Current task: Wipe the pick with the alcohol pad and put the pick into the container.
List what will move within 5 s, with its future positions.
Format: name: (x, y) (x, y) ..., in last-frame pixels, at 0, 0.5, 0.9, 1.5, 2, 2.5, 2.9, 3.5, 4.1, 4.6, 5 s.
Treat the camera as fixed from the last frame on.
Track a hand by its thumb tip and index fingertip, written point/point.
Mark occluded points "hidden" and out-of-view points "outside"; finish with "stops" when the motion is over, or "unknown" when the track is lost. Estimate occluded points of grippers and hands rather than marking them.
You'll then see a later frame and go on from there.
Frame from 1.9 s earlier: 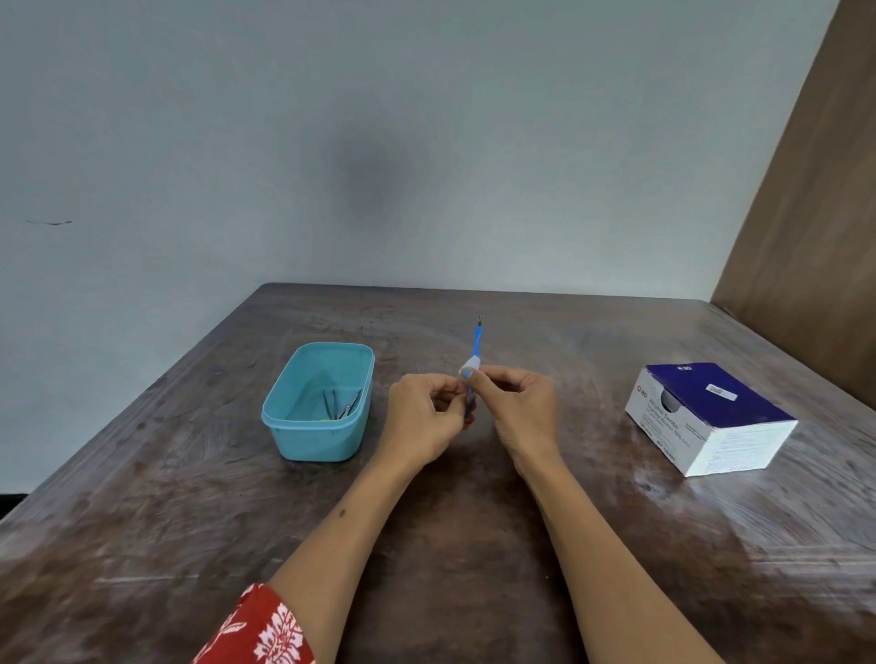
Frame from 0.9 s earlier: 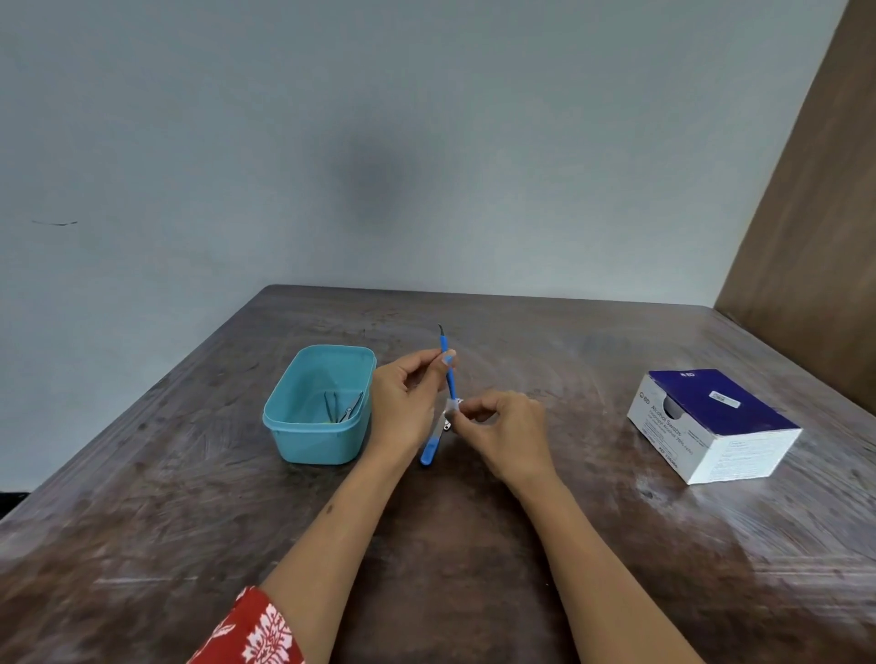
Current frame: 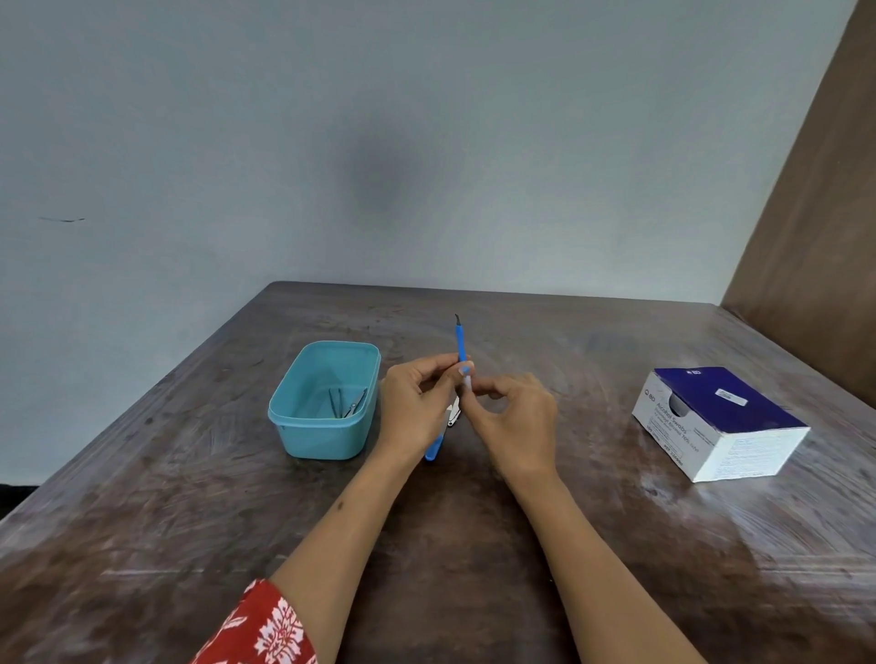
blue pick with metal tip: (463, 359) (465, 366) (467, 369) (464, 367) (463, 365) (463, 364) (460, 364) (453, 360) (487, 399) (486, 401) (492, 415)
small white alcohol pad: (467, 382) (466, 398) (468, 395) (469, 401) (467, 388) (466, 389) (465, 386) (482, 389) (501, 355) (497, 356) (522, 354)
left hand: (463, 367)/(464, 352) (465, 370)/(466, 357) (466, 372)/(466, 359) (463, 370)/(466, 358) (463, 370)/(466, 355) (462, 369)/(467, 352) (462, 370)/(468, 354) (457, 364)/(461, 352) (488, 403)/(492, 397) (488, 408)/(492, 403) (496, 417)/(499, 414)
right hand: (459, 385)/(462, 382) (457, 390)/(460, 394) (463, 385)/(466, 392) (465, 390)/(469, 396) (460, 386)/(463, 387) (460, 388)/(463, 390) (460, 383)/(462, 386) (480, 382)/(480, 389) (496, 358)/(504, 346) (502, 360)/(507, 350) (531, 356)/(549, 343)

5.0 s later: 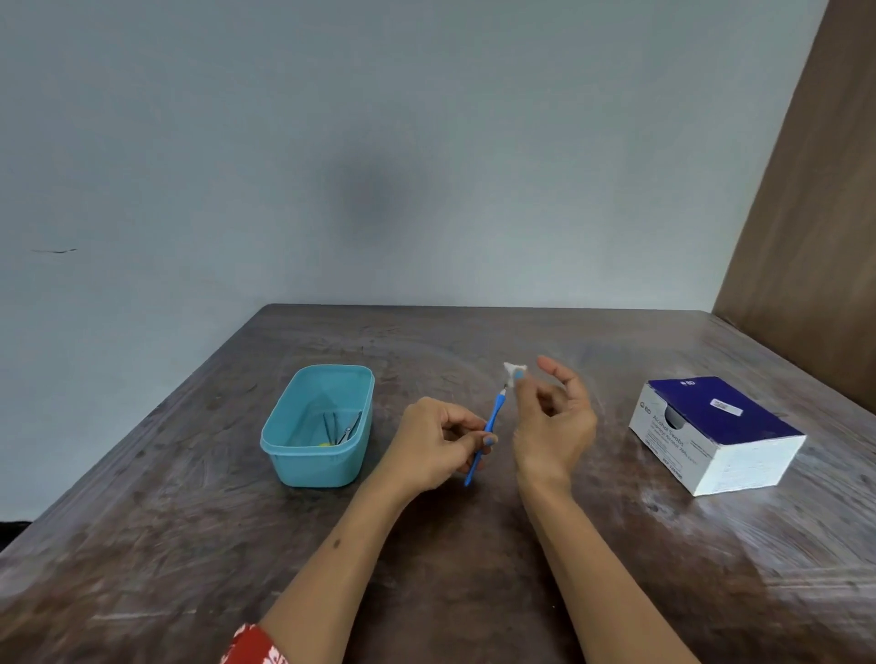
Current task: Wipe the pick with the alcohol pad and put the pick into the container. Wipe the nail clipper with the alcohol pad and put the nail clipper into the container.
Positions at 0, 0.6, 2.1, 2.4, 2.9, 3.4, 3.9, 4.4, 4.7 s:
blue pick with metal tip: (487, 434) (336, 393) (344, 426) stops
small white alcohol pad: (515, 371) (515, 388) (512, 397) (486, 393) (480, 404) (463, 409) (469, 401) (464, 403) (457, 411)
silver nail clipper: (450, 433) (450, 433) (467, 402) (477, 403) (467, 401) (463, 398) (471, 399) (464, 407) (455, 399)
left hand: (491, 436)/(495, 433) (346, 384)/(334, 396) (466, 406)/(456, 385) (480, 417)/(470, 394) (474, 415)/(470, 390) (476, 417)/(464, 382) (481, 424)/(472, 381) (462, 393)/(462, 387) (453, 385)/(454, 382)
right hand: (524, 373)/(541, 359) (504, 382)/(516, 382) (509, 397)/(502, 386) (485, 394)/(488, 391) (482, 403)/(474, 389) (465, 402)/(471, 391) (469, 397)/(500, 374) (456, 403)/(476, 391) (445, 416)/(451, 406)

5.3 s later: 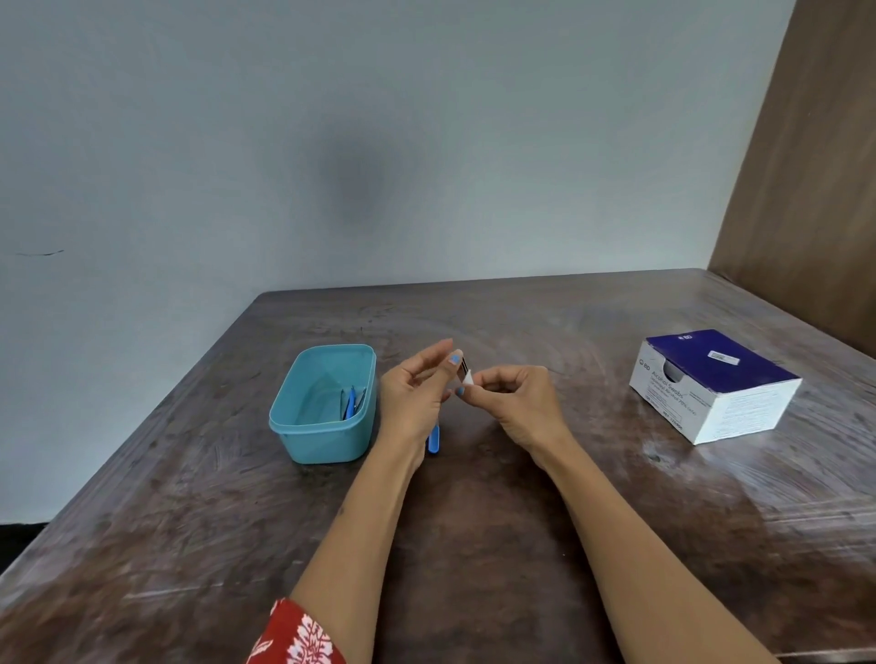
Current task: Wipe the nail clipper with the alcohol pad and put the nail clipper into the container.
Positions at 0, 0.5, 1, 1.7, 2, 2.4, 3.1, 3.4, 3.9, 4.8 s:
small white alcohol pad: (467, 381) (466, 372) (464, 384) (468, 388) (467, 383) (466, 388) (467, 399) (466, 401) (467, 387) (467, 397)
right hand: (455, 387)/(459, 385) (457, 377)/(470, 364) (454, 390)/(456, 380) (456, 392)/(458, 389) (454, 388)/(457, 382) (454, 392)/(458, 389) (453, 393)/(457, 393) (453, 396)/(456, 393) (455, 383)/(457, 381) (453, 395)/(457, 392)

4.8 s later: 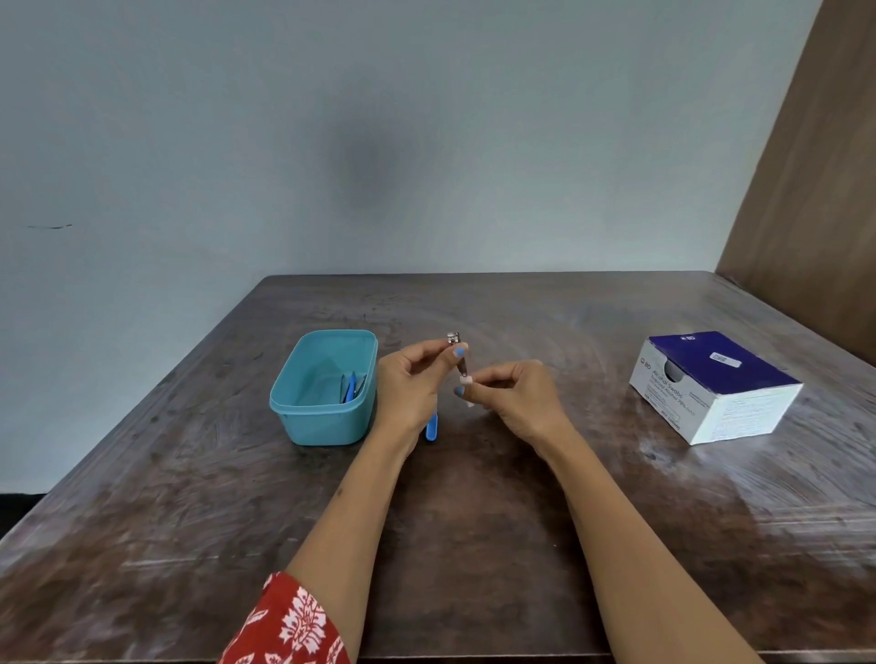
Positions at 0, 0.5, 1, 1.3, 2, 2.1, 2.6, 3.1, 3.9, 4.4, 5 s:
small white alcohol pad: (467, 387) (484, 353) (473, 359) (475, 356) (480, 355) (482, 356) (490, 352) (495, 348) (478, 356) stops
silver nail clipper: (458, 355) (472, 361) (466, 359) (470, 371) (474, 375) (474, 375) (479, 374) (473, 363) (480, 377) stops
left hand: (460, 347)/(457, 336) (474, 368)/(470, 347) (467, 375)/(470, 347) (473, 379)/(477, 360) (475, 382)/(478, 364) (475, 382)/(478, 364) (479, 382)/(481, 360) (473, 376)/(478, 350) (483, 388)/(488, 371) stops
right hand: (453, 385)/(457, 382) (487, 355)/(474, 351) (474, 362)/(472, 342) (474, 357)/(475, 347) (474, 362)/(478, 351) (476, 361)/(478, 350) (476, 357)/(480, 353) (483, 352)/(490, 339) (473, 366)/(482, 349) (475, 371)/(482, 356) (474, 375)/(481, 356)

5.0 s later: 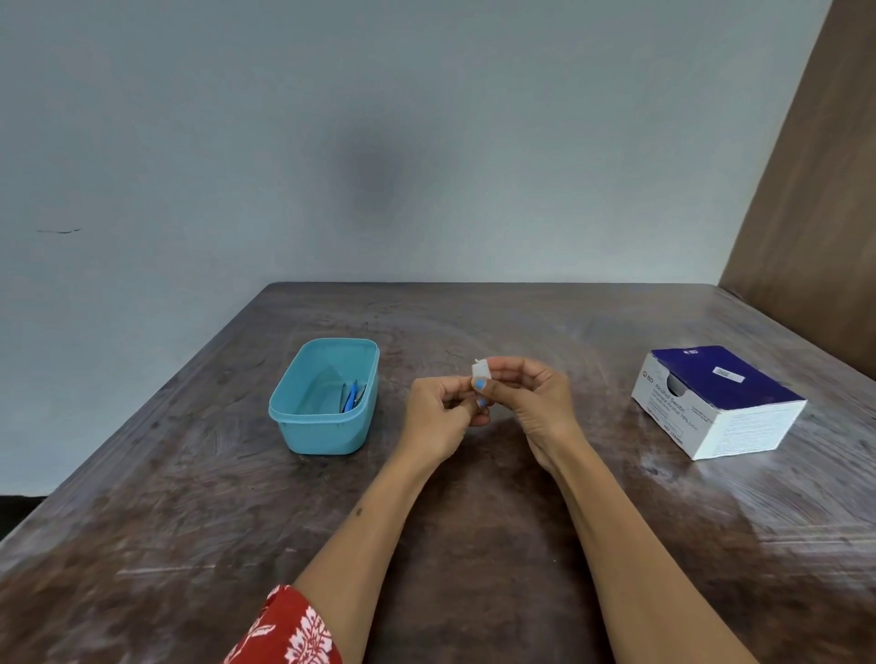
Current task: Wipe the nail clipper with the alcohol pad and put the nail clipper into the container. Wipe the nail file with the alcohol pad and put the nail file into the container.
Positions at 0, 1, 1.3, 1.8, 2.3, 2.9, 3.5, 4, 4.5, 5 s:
small white alcohol pad: (480, 371) (472, 372) (470, 377) (473, 406) (485, 388) (486, 381) (504, 370) (476, 365) (470, 363) (466, 376)
silver nail clipper: (480, 390) (469, 372) (463, 368) (464, 368) (346, 342) (329, 374) (311, 406) stops
blue-handled nail file: hidden hidden hidden hidden (433, 424) (433, 424) (453, 386) (471, 355) (466, 361) (467, 361)
left hand: (484, 397)/(491, 380) (472, 393)/(481, 372) (462, 366)/(479, 375) (469, 370)/(475, 366) (346, 346)/(336, 361) (349, 344)/(350, 353) (444, 407)/(446, 412) (477, 381)/(475, 360) (467, 388)/(464, 361) (470, 384)/(466, 360)
right hand: (475, 386)/(483, 367) (474, 381)/(472, 371) (473, 388)/(469, 377) (469, 411)/(478, 414) (483, 392)/(491, 399) (484, 384)/(488, 389) (506, 365)/(506, 376) (476, 369)/(473, 369) (473, 372)/(468, 364) (467, 378)/(469, 363)

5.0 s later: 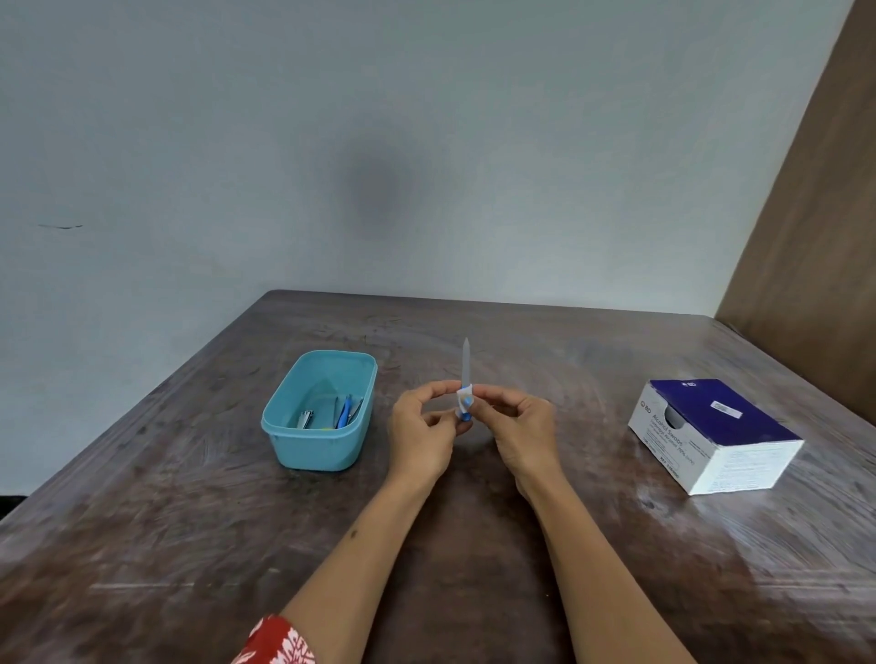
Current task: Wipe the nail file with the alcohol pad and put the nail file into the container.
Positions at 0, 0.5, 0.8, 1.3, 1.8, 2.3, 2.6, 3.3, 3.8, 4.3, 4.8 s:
small white alcohol pad: (464, 397) (466, 399) (459, 415) (461, 406) (460, 422) (457, 433) (458, 446) (457, 440) (461, 386) (449, 400) (453, 414)
blue-handled nail file: (465, 382) (468, 380) (457, 387) (457, 385) (455, 385) (456, 384) (455, 383) (443, 384) (445, 382) (442, 382) (453, 383)
left hand: (467, 405)/(464, 381) (465, 394)/(465, 382) (462, 382)/(463, 377) (462, 390)/(467, 383) (459, 390)/(468, 385) (461, 389)/(469, 383) (457, 390)/(465, 382) (445, 383)/(449, 376) (446, 382)/(450, 376) (445, 387)/(451, 378) (457, 389)/(464, 384)
right hand: (465, 399)/(467, 384) (463, 395)/(462, 396) (454, 419)/(452, 413) (454, 406)/(453, 412) (452, 420)/(453, 425) (455, 409)/(450, 404) (452, 413)/(450, 407) (456, 450)/(455, 421) (469, 393)/(466, 382) (452, 394)/(447, 397) (451, 410)/(451, 408)

